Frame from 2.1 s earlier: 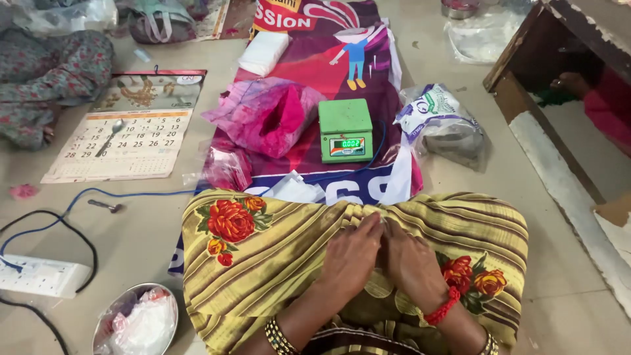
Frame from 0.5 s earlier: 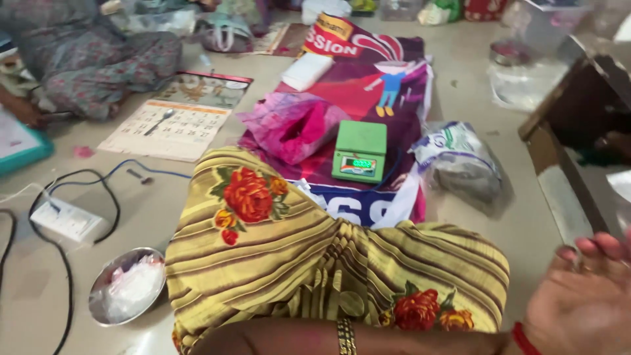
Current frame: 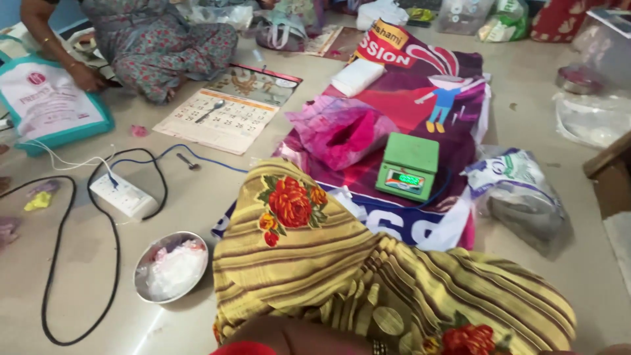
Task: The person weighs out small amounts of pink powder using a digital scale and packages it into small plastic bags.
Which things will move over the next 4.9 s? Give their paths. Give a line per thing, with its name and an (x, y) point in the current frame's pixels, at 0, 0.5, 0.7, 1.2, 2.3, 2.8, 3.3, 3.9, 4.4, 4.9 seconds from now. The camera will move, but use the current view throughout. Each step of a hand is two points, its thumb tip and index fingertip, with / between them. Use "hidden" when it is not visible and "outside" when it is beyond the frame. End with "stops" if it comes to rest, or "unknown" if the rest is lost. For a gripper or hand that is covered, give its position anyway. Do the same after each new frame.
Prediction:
small clear plastic pouch: hidden (558, 192) (449, 209) (419, 231) (361, 173) (315, 127) (315, 129) (318, 127) (319, 128) (327, 134)
metal spoon: hidden hidden hidden hidden hidden hidden (350, 124) (359, 149) (357, 147) (358, 135)

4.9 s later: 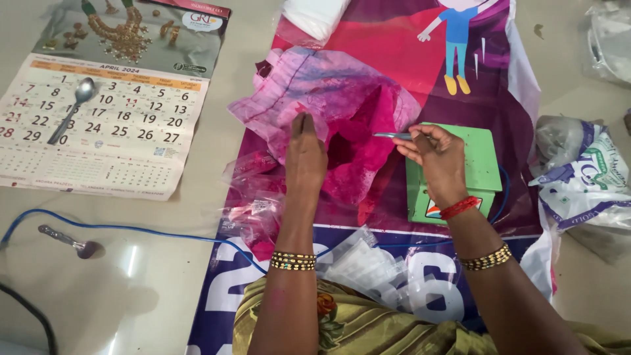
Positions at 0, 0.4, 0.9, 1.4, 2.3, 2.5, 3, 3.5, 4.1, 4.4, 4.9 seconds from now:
small clear plastic pouch: (327, 136) (342, 136) (350, 136) (354, 136) (337, 130) (334, 129) (331, 129) (331, 129) (332, 130) (336, 131) (350, 138)
metal spoon: (383, 135) (390, 129) (389, 131) (386, 130) (390, 117) (373, 125) (369, 132) (365, 139) (368, 146) (376, 147) (395, 139)
left hand: (313, 138)/(306, 114) (325, 135)/(318, 116) (331, 135)/(327, 114) (335, 141)/(335, 112) (331, 134)/(320, 101) (329, 134)/(317, 99) (327, 136)/(316, 102) (328, 137)/(317, 102) (328, 137)/(318, 102) (331, 141)/(321, 105) (333, 145)/(329, 112)
right hand: (415, 133)/(409, 130) (431, 126)/(424, 125) (428, 125)/(421, 125) (417, 119)/(408, 120) (421, 119)/(417, 109) (386, 129)/(380, 120) (375, 139)/(370, 126) (376, 135)/(376, 134) (395, 145)/(392, 143) (408, 147)/(403, 145) (442, 140)/(436, 141)

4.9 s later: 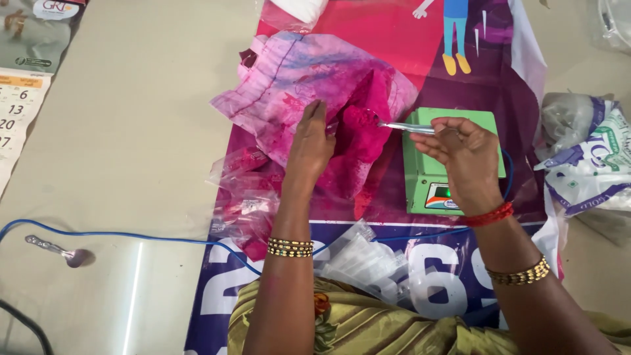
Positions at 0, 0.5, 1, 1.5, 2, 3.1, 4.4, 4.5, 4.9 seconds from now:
small clear plastic pouch: (345, 126) (347, 129) (344, 123) (341, 124) (344, 119) (398, 170) (488, 158) (484, 149) (467, 154)
metal spoon: (390, 125) (380, 128) (368, 115) (374, 115) (371, 136) hidden (355, 145) stops
left hand: (328, 134)/(322, 100) (333, 137)/(327, 102) (343, 136)/(333, 100) (339, 132)/(328, 97) (341, 127)/(334, 89) (395, 182)/(409, 143) (384, 226)/(377, 210) (384, 228)/(377, 211) (389, 228)/(383, 211)
right hand: (440, 124)/(434, 126) (424, 124)/(416, 124) (385, 109)/(379, 109) (404, 131)/(400, 121) (388, 139)/(385, 133) (448, 207)/(442, 169) (507, 146)/(505, 144) (504, 136)/(501, 134) (483, 166)/(486, 164)

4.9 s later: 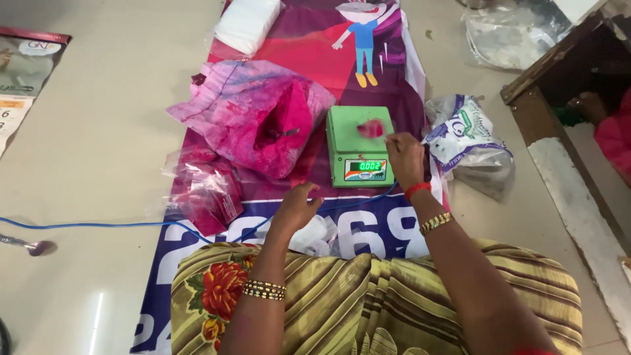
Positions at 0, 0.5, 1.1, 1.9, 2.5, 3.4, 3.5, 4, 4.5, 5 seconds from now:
metal spoon: (287, 133) (287, 133) (287, 133) (287, 133) (287, 133) (287, 133) (287, 133) (287, 133) (278, 124) (296, 118)
left hand: (322, 199)/(317, 187) (322, 201)/(317, 188) (323, 201)/(316, 188) (317, 186)/(314, 189) (316, 194)/(310, 181) (323, 193)/(314, 188) (311, 182)/(302, 176) (303, 175)/(294, 169) (301, 174)/(296, 168) (299, 179)/(296, 174)
right hand: (388, 140)/(390, 138) (381, 140)/(382, 138) (383, 149)/(384, 142) (383, 209)/(384, 200) (365, 214)/(365, 204) (362, 228)/(360, 218) (364, 233)/(361, 225) (308, 134)/(313, 114) (282, 121)/(280, 116) (316, 118)/(317, 109)

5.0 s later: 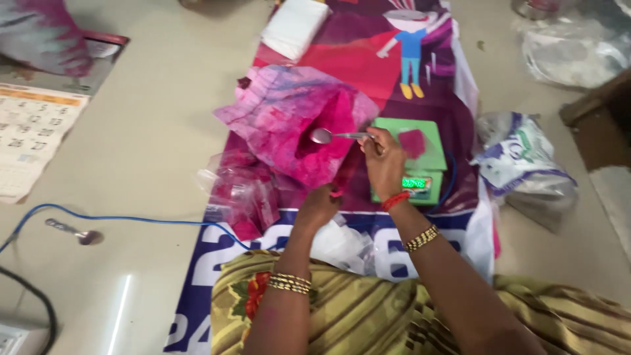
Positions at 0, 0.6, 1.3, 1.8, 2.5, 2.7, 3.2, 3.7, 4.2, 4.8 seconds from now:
metal spoon: (344, 136) (466, 195) (451, 168) (447, 167) (442, 172) (444, 172) (446, 175) (446, 178) (445, 179) (437, 176)
left hand: (339, 198)/(336, 192) (372, 201)/(367, 189) (398, 171)/(392, 152) (404, 170)/(399, 150) (404, 169)/(398, 149) (402, 170)/(395, 150) (397, 175)/(393, 154) (391, 190)/(387, 171) (392, 195)/(388, 178) (384, 195)/(383, 178)
right hand: (365, 139)/(367, 129) (498, 212)/(500, 206) (463, 187)/(466, 182) (460, 187)/(465, 181) (465, 190)/(464, 188) (468, 191)/(468, 190) (469, 193)/(467, 191) (466, 195)/(466, 192) (465, 196)/(464, 193) (457, 194)/(456, 192)

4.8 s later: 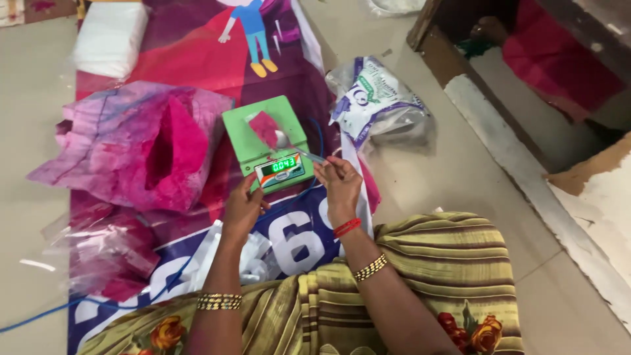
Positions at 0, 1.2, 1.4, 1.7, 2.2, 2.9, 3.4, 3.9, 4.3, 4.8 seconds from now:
left hand: (262, 189)/(257, 171) (270, 189)/(266, 176) (265, 171)/(255, 154) (268, 154)/(258, 136) (272, 152)/(261, 132) (271, 152)/(260, 133) (274, 151)/(262, 131) (271, 151)/(258, 130) (268, 153)/(255, 134) (264, 163)/(253, 143)

